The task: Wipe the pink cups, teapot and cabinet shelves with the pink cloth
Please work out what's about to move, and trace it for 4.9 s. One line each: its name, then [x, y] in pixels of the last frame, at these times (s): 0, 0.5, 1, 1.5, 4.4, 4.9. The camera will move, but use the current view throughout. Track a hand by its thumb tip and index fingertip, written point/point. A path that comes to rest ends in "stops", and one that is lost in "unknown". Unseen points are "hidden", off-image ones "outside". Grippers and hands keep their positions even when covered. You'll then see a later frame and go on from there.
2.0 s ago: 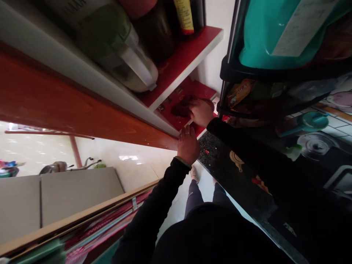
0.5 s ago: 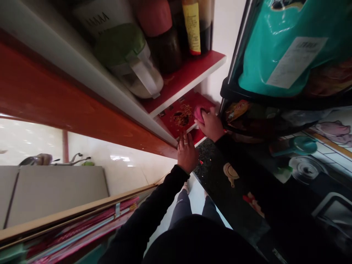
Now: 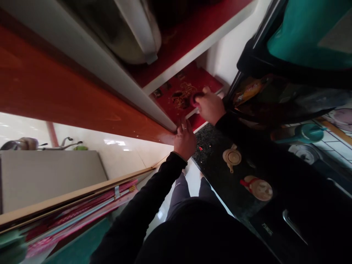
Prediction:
pink cloth: [196, 100] [190, 113] [188, 119] [193, 113] hidden hidden
left hand: [191, 135]/[190, 122] [191, 136]/[189, 122] [191, 137]/[190, 123] [191, 137]/[190, 123] [193, 127]/[191, 111] [194, 129]/[191, 112]
right hand: [194, 107]/[193, 108] [193, 113]/[191, 114] [195, 116]/[193, 116] [197, 116]/[194, 115] unknown

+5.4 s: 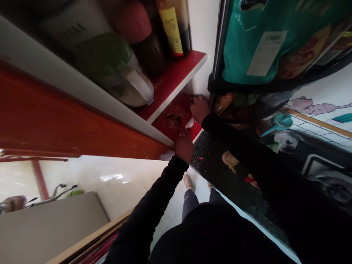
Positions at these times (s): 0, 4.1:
right hand: [192, 106]/[191, 106] [229, 130]/[221, 118]

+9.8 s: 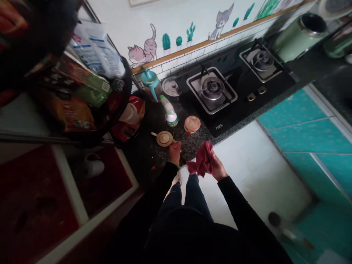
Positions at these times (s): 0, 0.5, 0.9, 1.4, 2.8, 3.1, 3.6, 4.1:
pink cloth: [203, 159] [202, 143] [202, 132] [195, 130] [201, 133] [192, 139] [184, 139] [201, 139]
pink cup with red handle: [192, 125] [192, 125] [191, 137] [190, 139] [192, 139] [191, 137] [186, 142] [193, 139]
left hand: [181, 142]/[181, 145] [191, 136]/[187, 131] [192, 144]/[184, 135] [193, 145]/[188, 136] [191, 145]/[185, 135] [189, 145]/[186, 136] [189, 146]/[187, 140] [193, 145]/[186, 135]

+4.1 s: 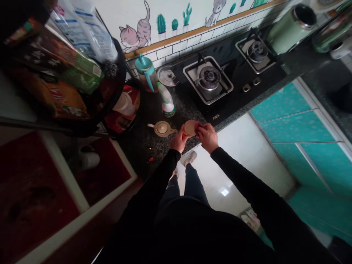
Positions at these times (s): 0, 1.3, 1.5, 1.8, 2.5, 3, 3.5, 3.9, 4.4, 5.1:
pink cloth: [199, 128] [195, 122] [193, 129] [198, 118] [184, 121] [184, 116] [187, 113] [184, 122] [184, 114] [189, 114]
right hand: [199, 129]/[197, 127] [193, 128]/[191, 124] [192, 130]/[189, 126] [197, 124]/[195, 122] [184, 128]/[183, 119] [183, 112]/[185, 112] [186, 106]/[185, 97] [182, 132]/[180, 123] [180, 115]/[184, 116] [185, 123]/[186, 115]

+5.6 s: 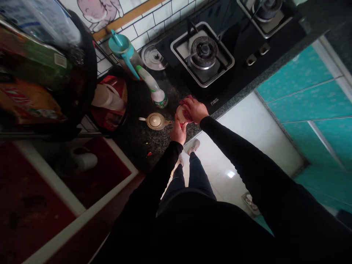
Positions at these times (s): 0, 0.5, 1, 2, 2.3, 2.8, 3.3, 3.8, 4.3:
pink cloth: [187, 109] [181, 110] [175, 112] [174, 109] [185, 101] [194, 113] [190, 124] [187, 131] [189, 129]
pink cup with red handle: [183, 114] [184, 117] [183, 119] [181, 123] [183, 118] [183, 108] [187, 108] stops
left hand: [186, 123]/[175, 115] [183, 125]/[175, 116] [181, 128]/[178, 122] [183, 127]/[177, 120] [183, 126]/[174, 119] [184, 117]/[175, 109] unknown

